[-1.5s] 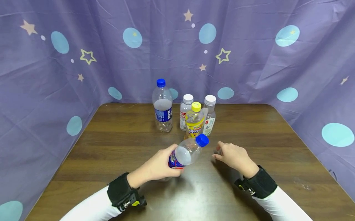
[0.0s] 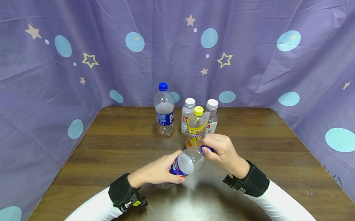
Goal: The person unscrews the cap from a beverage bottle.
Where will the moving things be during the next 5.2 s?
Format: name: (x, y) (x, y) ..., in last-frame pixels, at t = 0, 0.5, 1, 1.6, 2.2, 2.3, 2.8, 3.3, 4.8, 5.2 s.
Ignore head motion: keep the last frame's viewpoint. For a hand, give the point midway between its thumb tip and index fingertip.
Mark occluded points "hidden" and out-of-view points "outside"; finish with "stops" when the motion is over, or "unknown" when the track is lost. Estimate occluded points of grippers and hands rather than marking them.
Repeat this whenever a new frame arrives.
small clear Pepsi bottle: (183, 166) (181, 170) (181, 161) (182, 170) (180, 157) (179, 158) (181, 165) (180, 160) (178, 155) (179, 156)
blue cap of small Pepsi bottle: (208, 149) (208, 152) (209, 140) (210, 156) (209, 139) (210, 140) (209, 145) (209, 141) (205, 138) (206, 139)
left hand: (189, 172) (188, 175) (187, 168) (189, 177) (184, 161) (185, 164) (188, 172) (186, 166) (183, 161) (184, 161)
right hand: (209, 150) (204, 151) (209, 140) (215, 154) (211, 138) (211, 140) (208, 144) (207, 139) (208, 136) (208, 134)

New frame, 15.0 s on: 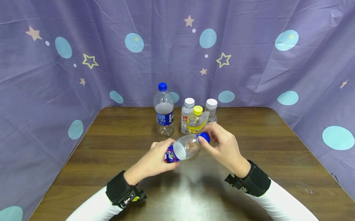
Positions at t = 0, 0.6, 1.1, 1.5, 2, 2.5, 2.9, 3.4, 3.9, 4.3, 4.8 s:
small clear Pepsi bottle: (177, 151) (177, 151) (177, 150) (177, 150) (178, 150) (177, 150) (177, 149) (156, 127) (112, 102) (113, 113) (113, 113)
blue cap of small Pepsi bottle: (205, 138) (205, 137) (223, 121) (233, 147) (233, 163) (234, 164) (234, 164) hidden hidden hidden hidden
left hand: (181, 156) (181, 155) (180, 154) (180, 154) (181, 155) (180, 155) (180, 154) (162, 130) (118, 101) (119, 114) (117, 114)
right hand: (204, 136) (206, 135) (225, 120) (237, 148) (236, 165) (227, 136) (217, 147) (219, 166) stops

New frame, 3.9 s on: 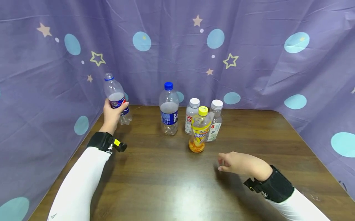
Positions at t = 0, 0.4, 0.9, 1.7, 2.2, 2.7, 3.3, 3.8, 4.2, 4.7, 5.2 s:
small clear Pepsi bottle: (118, 100) (119, 111) stops
large clear bottle with blue label: (169, 110) (169, 110) (169, 110) (169, 110) (169, 110) (169, 110) (170, 111) (179, 124) (183, 142) (182, 143) (184, 147)
blue cap of large bottle: (169, 86) (169, 86) (169, 86) (169, 86) (169, 86) (169, 86) (171, 83) (191, 91) (201, 116) (200, 118) (204, 123)
left hand: (124, 99) (125, 112) (123, 111) (166, 131) (169, 150) (168, 108) (174, 112) (184, 128) (186, 148) (186, 150) (187, 154)
right hand: (223, 170) (224, 170) (223, 170) (221, 168) (222, 168) (225, 168) (225, 167) (223, 166) (225, 166) (226, 164) (224, 151)

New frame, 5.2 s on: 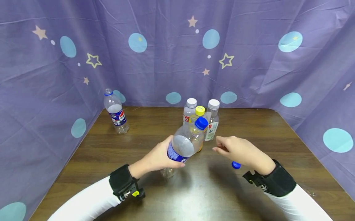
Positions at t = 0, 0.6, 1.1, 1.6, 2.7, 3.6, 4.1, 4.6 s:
large clear bottle with blue label: (183, 147) (187, 152) (189, 153) (188, 156) (185, 148) (185, 146) stops
blue cap of large bottle: (201, 123) (212, 131) (215, 131) (214, 138) (211, 131) (211, 129) stops
left hand: (185, 154) (189, 158) (191, 158) (191, 164) (183, 154) (182, 153) stops
right hand: (221, 150) (210, 129) (213, 130) (211, 140) (212, 132) (215, 128) stops

